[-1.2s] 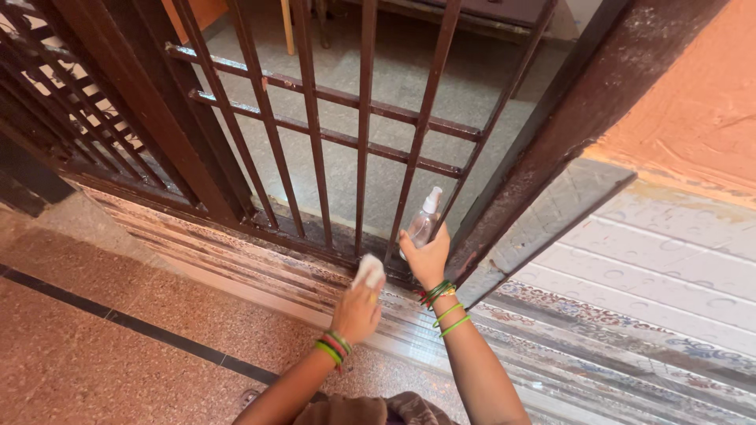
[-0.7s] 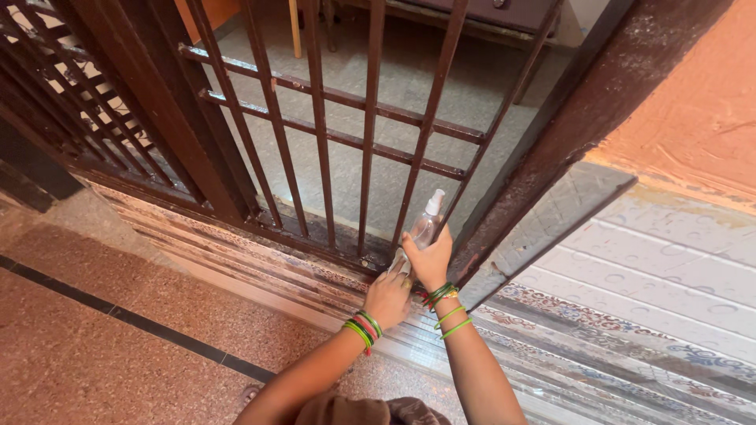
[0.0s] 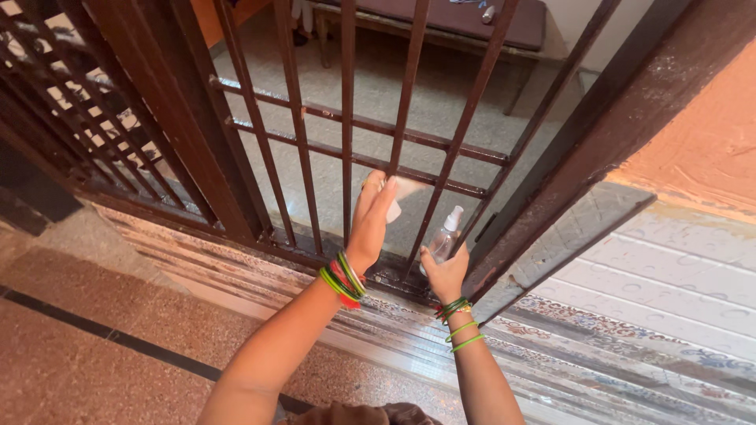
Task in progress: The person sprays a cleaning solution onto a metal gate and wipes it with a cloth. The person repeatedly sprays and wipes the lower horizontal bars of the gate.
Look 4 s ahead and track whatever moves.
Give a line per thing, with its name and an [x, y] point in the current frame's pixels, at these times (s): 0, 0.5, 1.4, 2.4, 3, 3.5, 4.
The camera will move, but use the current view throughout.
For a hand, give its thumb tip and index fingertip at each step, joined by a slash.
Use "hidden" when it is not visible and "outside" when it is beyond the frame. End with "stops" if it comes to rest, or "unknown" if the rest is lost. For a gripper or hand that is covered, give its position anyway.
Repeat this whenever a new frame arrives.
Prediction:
white cloth: [396, 197] [386, 229] [357, 185] [322, 260] [312, 186] [319, 242] [263, 227]
left hand: [390, 186]/[396, 178] [384, 216]/[394, 218] [340, 187]/[344, 167] [322, 283]/[316, 257] [302, 171]/[320, 172] [312, 228]/[327, 234] [278, 247]/[261, 223]

